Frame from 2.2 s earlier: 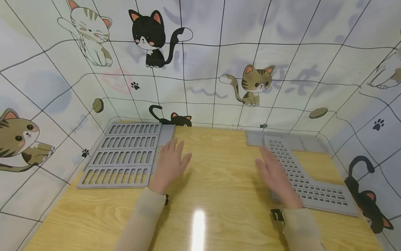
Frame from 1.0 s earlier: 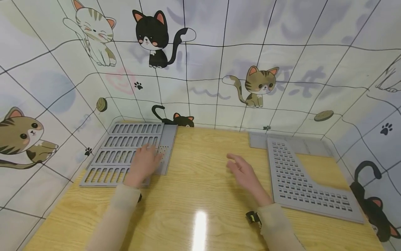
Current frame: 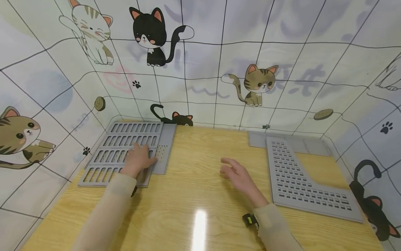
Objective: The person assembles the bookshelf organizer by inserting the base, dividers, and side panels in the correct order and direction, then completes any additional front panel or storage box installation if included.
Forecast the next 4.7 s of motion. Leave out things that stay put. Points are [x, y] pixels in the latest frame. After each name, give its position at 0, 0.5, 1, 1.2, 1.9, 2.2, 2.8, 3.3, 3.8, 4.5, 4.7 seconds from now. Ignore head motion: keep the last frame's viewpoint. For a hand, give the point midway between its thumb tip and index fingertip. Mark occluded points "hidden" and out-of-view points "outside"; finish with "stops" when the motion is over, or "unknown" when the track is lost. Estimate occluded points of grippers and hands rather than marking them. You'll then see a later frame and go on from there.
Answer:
gray slotted base panel: [125, 149] [132, 148] [139, 148] [147, 149] [171, 154] [172, 155] [174, 155] [176, 155] [189, 157] [203, 159] [204, 158]
left hand: [154, 152] [159, 151] [168, 151] [174, 153] [195, 157] [182, 153] [151, 155] [153, 152] [163, 151] [181, 159] [182, 160]
right hand: [225, 162] [226, 162] [227, 162] [227, 164] [230, 165] [229, 166] [215, 177] [209, 181] [223, 178] [236, 177] [236, 176]

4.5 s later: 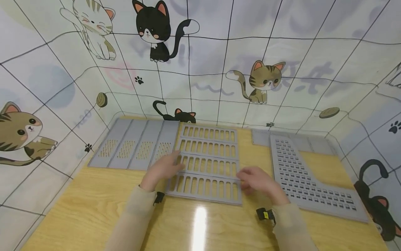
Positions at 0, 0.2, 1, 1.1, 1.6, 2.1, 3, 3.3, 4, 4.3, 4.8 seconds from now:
gray slotted base panel: [207, 158] [208, 157] [204, 158] [204, 158] [204, 159] [204, 159] [210, 168] [213, 173] [213, 177] stops
gray L-shaped lattice divider: [302, 181] [302, 181] [302, 181] [302, 181] [302, 181] [302, 181] [302, 183] [302, 178] [290, 135] [276, 135] [270, 135]
left hand: [184, 157] [185, 158] [182, 159] [182, 159] [181, 156] [187, 151] [193, 160] [196, 164] stops
right hand: [240, 175] [240, 175] [235, 178] [236, 177] [268, 161] [304, 174] [315, 183] [319, 175] [301, 142] [289, 135] [283, 135]

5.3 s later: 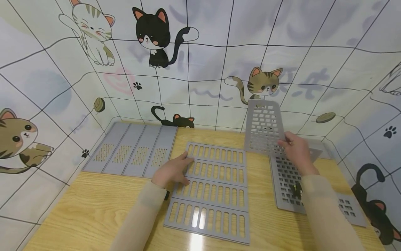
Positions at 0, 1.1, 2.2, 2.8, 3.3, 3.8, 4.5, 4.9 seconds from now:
gray L-shaped lattice divider: [268, 138] [265, 138] [265, 138] [257, 135] [249, 132] [237, 132] [224, 132] [213, 131]
left hand: [194, 171] [194, 171] [190, 148] [190, 147] [195, 148] [194, 148] [189, 147] [190, 151]
right hand: [281, 139] [306, 140] [304, 144] [297, 143] [285, 142] [272, 144] [261, 149] [249, 147]

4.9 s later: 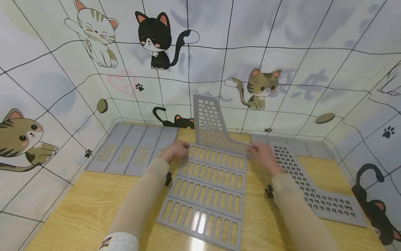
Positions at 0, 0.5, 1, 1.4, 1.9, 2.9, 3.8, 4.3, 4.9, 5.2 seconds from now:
gray slotted base panel: [208, 185] [209, 185] [214, 180] [216, 179] [218, 177] stops
gray L-shaped lattice divider: [214, 131] [209, 130] [212, 126] [213, 126] [214, 126] [214, 118] stops
gray L-shaped lattice divider: [301, 184] [301, 184] [301, 184] [301, 184] [301, 184] hidden [295, 173] [279, 146] [273, 144] [273, 144]
left hand: [191, 151] [192, 150] [195, 148] [196, 155] [196, 154] [193, 160] stops
right hand: [249, 148] [244, 146] [251, 139] stops

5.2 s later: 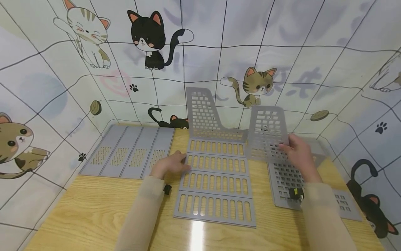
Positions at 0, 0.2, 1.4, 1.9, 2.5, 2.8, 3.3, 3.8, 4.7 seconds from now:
gray L-shaped lattice divider: [271, 144] [271, 144] [265, 144] [243, 141] [242, 143] [240, 143] [224, 141] [214, 140] [211, 138]
right hand: [283, 139] [280, 139] [310, 151] [289, 149] [288, 150] [284, 150] [270, 150] [259, 150] [257, 152]

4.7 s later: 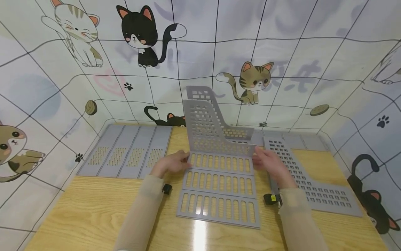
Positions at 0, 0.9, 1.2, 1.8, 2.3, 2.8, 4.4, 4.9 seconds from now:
gray L-shaped lattice divider: [300, 181] [292, 179] [293, 180] [285, 160] [278, 155] [276, 157] [266, 157] [262, 155]
left hand: [193, 158] [189, 162] [188, 164] [188, 163] [188, 163] [188, 164] [187, 171] [185, 171]
right hand: [255, 149] [298, 179] [302, 176] [298, 155] [289, 150] [286, 153] [302, 159] [307, 163]

